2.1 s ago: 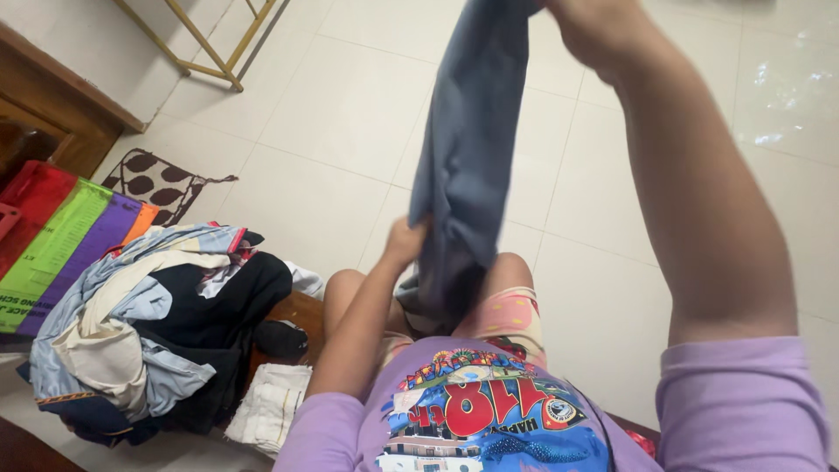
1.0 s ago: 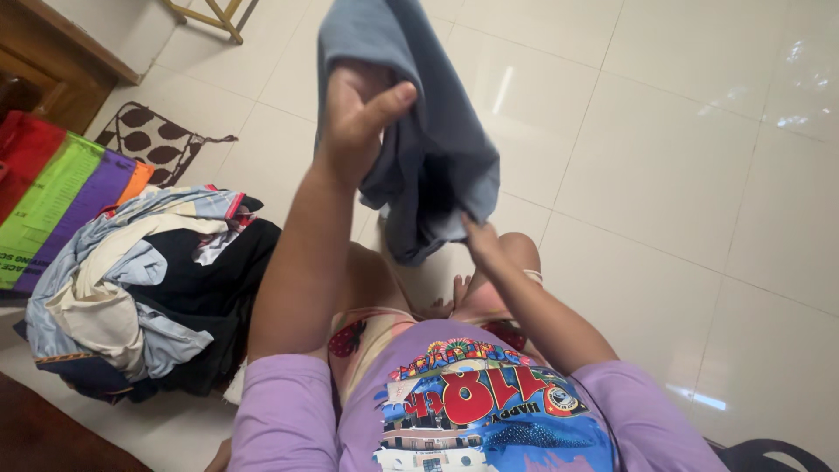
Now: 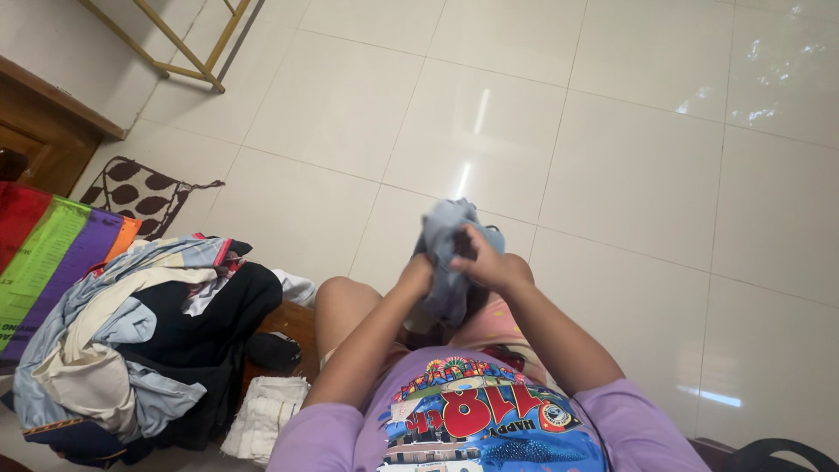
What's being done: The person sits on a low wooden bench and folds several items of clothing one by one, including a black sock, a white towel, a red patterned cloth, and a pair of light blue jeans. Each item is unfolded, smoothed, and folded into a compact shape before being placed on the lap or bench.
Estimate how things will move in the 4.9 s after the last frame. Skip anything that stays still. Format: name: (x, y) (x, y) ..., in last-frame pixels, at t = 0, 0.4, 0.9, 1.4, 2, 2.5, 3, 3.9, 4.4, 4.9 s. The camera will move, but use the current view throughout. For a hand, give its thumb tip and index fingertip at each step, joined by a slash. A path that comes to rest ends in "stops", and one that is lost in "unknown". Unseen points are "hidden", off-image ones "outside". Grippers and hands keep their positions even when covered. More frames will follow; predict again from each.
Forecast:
light blue jeans: (448, 256) (408, 243) (448, 240) (406, 253) (413, 259) (427, 242) (421, 249) (422, 260) (432, 247) (444, 267)
left hand: (434, 264)/(436, 262) (423, 229)/(421, 221) (418, 277)/(412, 267) (402, 219)/(405, 241) (424, 232)/(415, 228) (430, 244)/(415, 239) (421, 245)/(422, 239) (410, 239)/(405, 229) (416, 245)/(419, 236) (440, 266)/(439, 251)
right hand: (448, 263)/(451, 230) (454, 263)/(452, 230) (523, 191)/(523, 189) (445, 262)/(446, 249) (442, 239)/(438, 233) (491, 205)/(482, 206) (455, 246)/(447, 242) (463, 235)/(457, 235) (467, 234)/(467, 230) (480, 243)/(480, 242)

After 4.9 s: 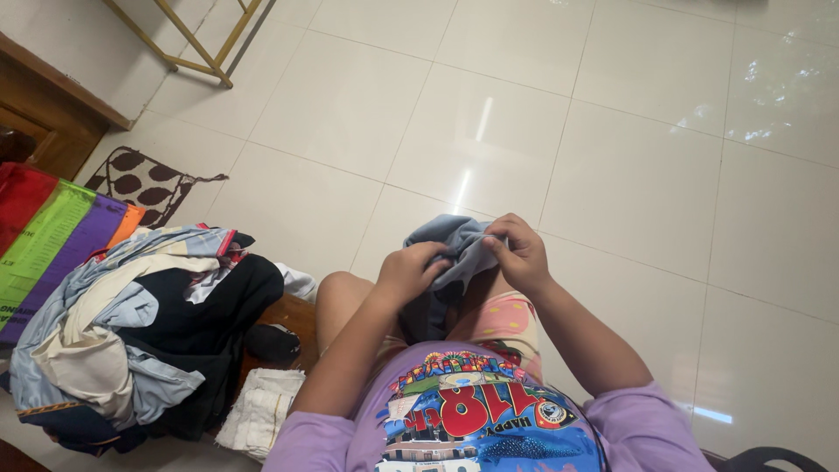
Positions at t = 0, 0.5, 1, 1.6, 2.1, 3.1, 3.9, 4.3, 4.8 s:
light blue jeans: (448, 265) (449, 269) (440, 273) (438, 280) (445, 274) (459, 248) (453, 263) (452, 266) (444, 256)
left hand: (445, 263)/(444, 249) (439, 262)/(443, 248) (428, 239)/(427, 242) (443, 249)/(436, 247) (428, 266)/(426, 235) (457, 278)/(452, 267) (430, 234)/(436, 234) (426, 239)/(431, 239) (433, 258)/(402, 233)
right hand: (485, 242)/(485, 241) (479, 260)/(480, 258) (453, 300)/(455, 290) (451, 269)/(451, 260) (469, 262)/(482, 264) (498, 216)/(505, 233) (465, 256)/(466, 245) (464, 258)/(467, 255) (486, 243)/(478, 241)

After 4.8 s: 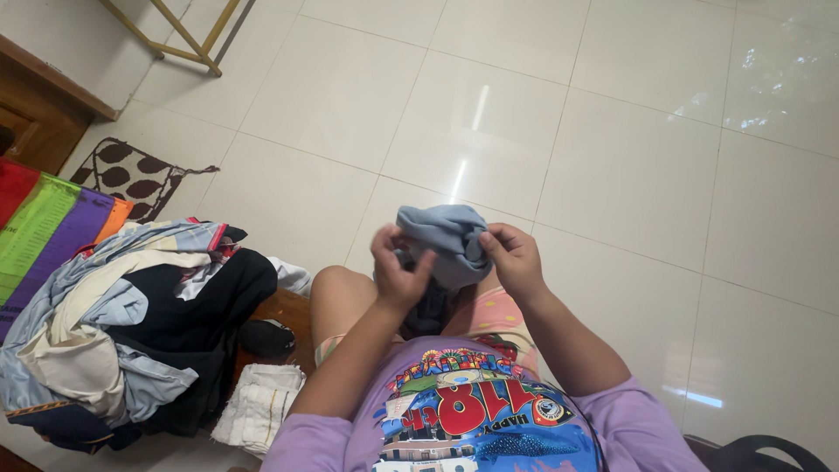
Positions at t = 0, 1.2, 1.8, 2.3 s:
left hand: (430, 253)/(398, 228) (438, 253)/(418, 229) (425, 257)/(410, 230) (427, 260)/(421, 233)
right hand: (483, 238)/(475, 236) (459, 256)/(460, 253) (450, 247)/(471, 247) (487, 227)/(477, 236)

